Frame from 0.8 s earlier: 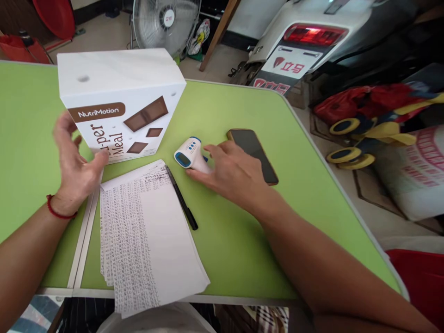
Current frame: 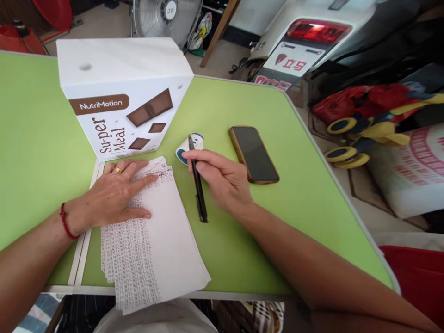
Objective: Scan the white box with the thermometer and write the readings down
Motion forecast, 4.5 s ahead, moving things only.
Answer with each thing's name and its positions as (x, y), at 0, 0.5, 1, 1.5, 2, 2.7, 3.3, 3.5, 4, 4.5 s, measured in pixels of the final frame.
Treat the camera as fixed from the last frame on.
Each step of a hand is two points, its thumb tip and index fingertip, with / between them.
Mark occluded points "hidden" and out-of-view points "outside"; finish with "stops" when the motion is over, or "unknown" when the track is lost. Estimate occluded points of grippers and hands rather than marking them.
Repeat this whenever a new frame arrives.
black pen: (198, 180) (224, 184) (215, 183) (209, 185) (216, 183) (212, 191) (212, 188) (211, 184) (215, 187) (204, 191)
stack of handwritten paper sheets: (148, 236) (151, 238) (150, 237) (157, 243) (156, 235) (155, 234) (139, 240) (138, 243) (142, 241) (138, 242)
left hand: (149, 211)/(156, 177) (129, 177)/(150, 173) (133, 178)/(134, 165) (131, 178)/(121, 175) (131, 173)/(131, 173) (123, 172)/(116, 179) (125, 179)/(123, 173) (130, 178)/(126, 175) (151, 205)/(155, 180) (151, 208)/(155, 180)
right hand: (194, 165)/(181, 157) (191, 171)/(173, 170) (173, 186)/(173, 181) (170, 185)/(170, 182) (175, 183)/(175, 179) (173, 178)/(163, 179) (172, 183)/(164, 189) (171, 188)/(166, 185) (172, 189)/(173, 187) (165, 191)/(167, 193)

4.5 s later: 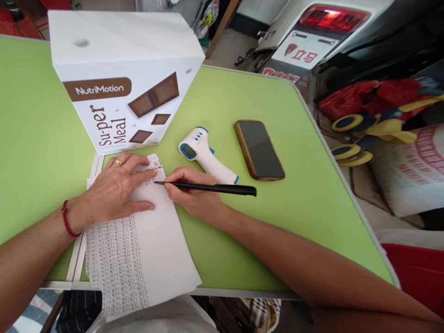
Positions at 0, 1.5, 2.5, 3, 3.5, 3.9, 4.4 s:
black pen: (207, 187) (208, 188) (208, 188) (210, 188) (203, 186) (210, 205) (192, 191)
right hand: (166, 187)/(168, 189) (167, 187)/(169, 190) (170, 185)/(172, 189) (171, 185)/(173, 190) (178, 165)/(173, 162) (183, 185)/(172, 172) (187, 175)/(169, 169)

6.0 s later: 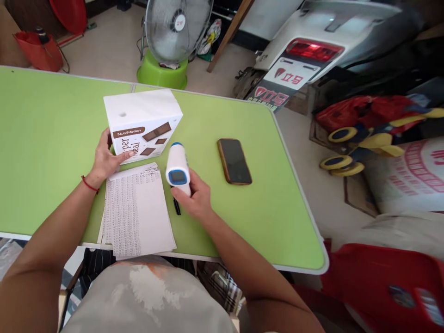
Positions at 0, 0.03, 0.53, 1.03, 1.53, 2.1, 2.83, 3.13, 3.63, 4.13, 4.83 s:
white NutriMotion box: (142, 126) (142, 124) (143, 135) (146, 137) (145, 134) (146, 135) (146, 135) (147, 135) (145, 130) (133, 119) (137, 121)
white and blue infrared thermometer: (178, 170) (175, 171) (167, 176) (165, 177) (162, 177) (162, 178) (162, 177) (162, 177) (171, 170) (184, 162) (179, 164)
black pen: (177, 206) (177, 206) (177, 206) (177, 206) (177, 206) (177, 206) (177, 206) (177, 206) (177, 206) (177, 206) (175, 186)
left hand: (135, 151)/(118, 129) (134, 150)/(118, 130) (133, 151)/(126, 143) (134, 156)/(131, 143) (134, 154)/(131, 145) (135, 156)/(132, 144) (137, 158)/(133, 145) (136, 159)/(132, 145) (133, 156)/(124, 138) (125, 151)/(109, 134) (150, 201)/(153, 178)
right hand: (171, 187)/(174, 173) (170, 188)/(174, 175) (164, 192)/(155, 186) unknown

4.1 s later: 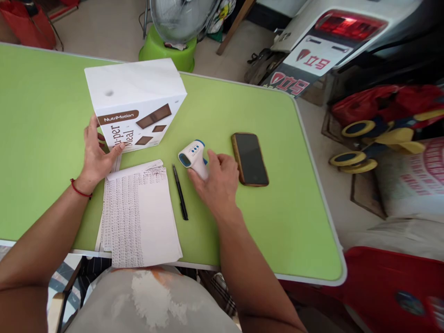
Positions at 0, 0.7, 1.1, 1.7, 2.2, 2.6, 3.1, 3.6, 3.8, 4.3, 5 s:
black pen: (180, 192) (186, 191) (205, 184) (205, 190) stops
left hand: (125, 145)/(106, 124) (153, 202)/(157, 176) (154, 199)/(157, 174) (153, 195)/(157, 174) stops
right hand: (191, 169)/(201, 158) (188, 178)/(181, 168) (177, 170)/(164, 171) (171, 179)/(171, 183) (167, 182)/(168, 184) (168, 181)/(168, 185) stops

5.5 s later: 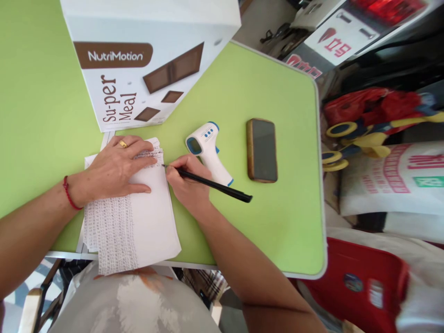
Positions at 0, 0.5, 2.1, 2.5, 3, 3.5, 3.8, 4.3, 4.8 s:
white NutriMotion box: (146, 48) (146, 48) (136, 48) (135, 57) (144, 87) (148, 97) stops
white and blue infrared thermometer: (208, 151) (208, 151) (201, 144) (202, 143) (234, 133) (173, 186) (168, 186) (170, 186) (172, 190)
black pen: (207, 182) (194, 186) (181, 182) stops
left hand: (148, 187)/(155, 163) (149, 188)/(155, 162) (124, 121)/(98, 54) (120, 117)/(98, 78) (118, 116)/(106, 104) (119, 133)/(110, 106) (119, 139)/(110, 107) stops
right hand: (172, 168)/(174, 175) (174, 163)/(166, 163) (193, 158)/(204, 150) (194, 158)/(204, 153) (199, 153)/(208, 140) (154, 198)/(147, 183) (149, 197)/(143, 181) (150, 196)/(145, 185) (151, 196)/(142, 181)

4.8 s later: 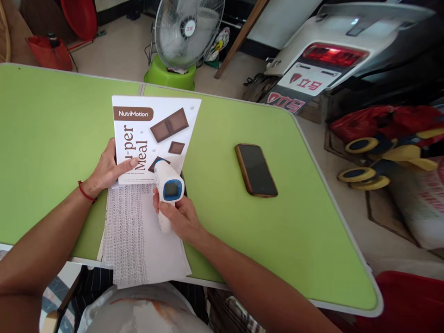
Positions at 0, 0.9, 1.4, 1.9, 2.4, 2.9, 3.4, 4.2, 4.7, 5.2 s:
white NutriMotion box: (153, 139) (136, 116) (140, 115) stops
white and blue infrared thermometer: (169, 190) (195, 161) (205, 162) (205, 170) stops
black pen: (187, 198) (187, 198) (187, 198) (190, 199) (189, 201) (201, 192) (196, 199) stops
stack of handwritten paper sheets: (144, 234) (144, 234) (144, 234) (145, 228) (151, 221) (157, 219) stops
left hand: (137, 164)/(130, 146) (128, 149)/(115, 130) (134, 151)/(110, 128) (152, 207)/(143, 196) (156, 200)/(158, 181) (159, 196)/(159, 179) stops
right hand: (159, 202)/(153, 195) (185, 176)/(193, 168) (201, 171)/(212, 164) (184, 189)/(187, 183) (182, 192)/(186, 173) (171, 188)/(170, 185) (168, 191)/(170, 196) stops

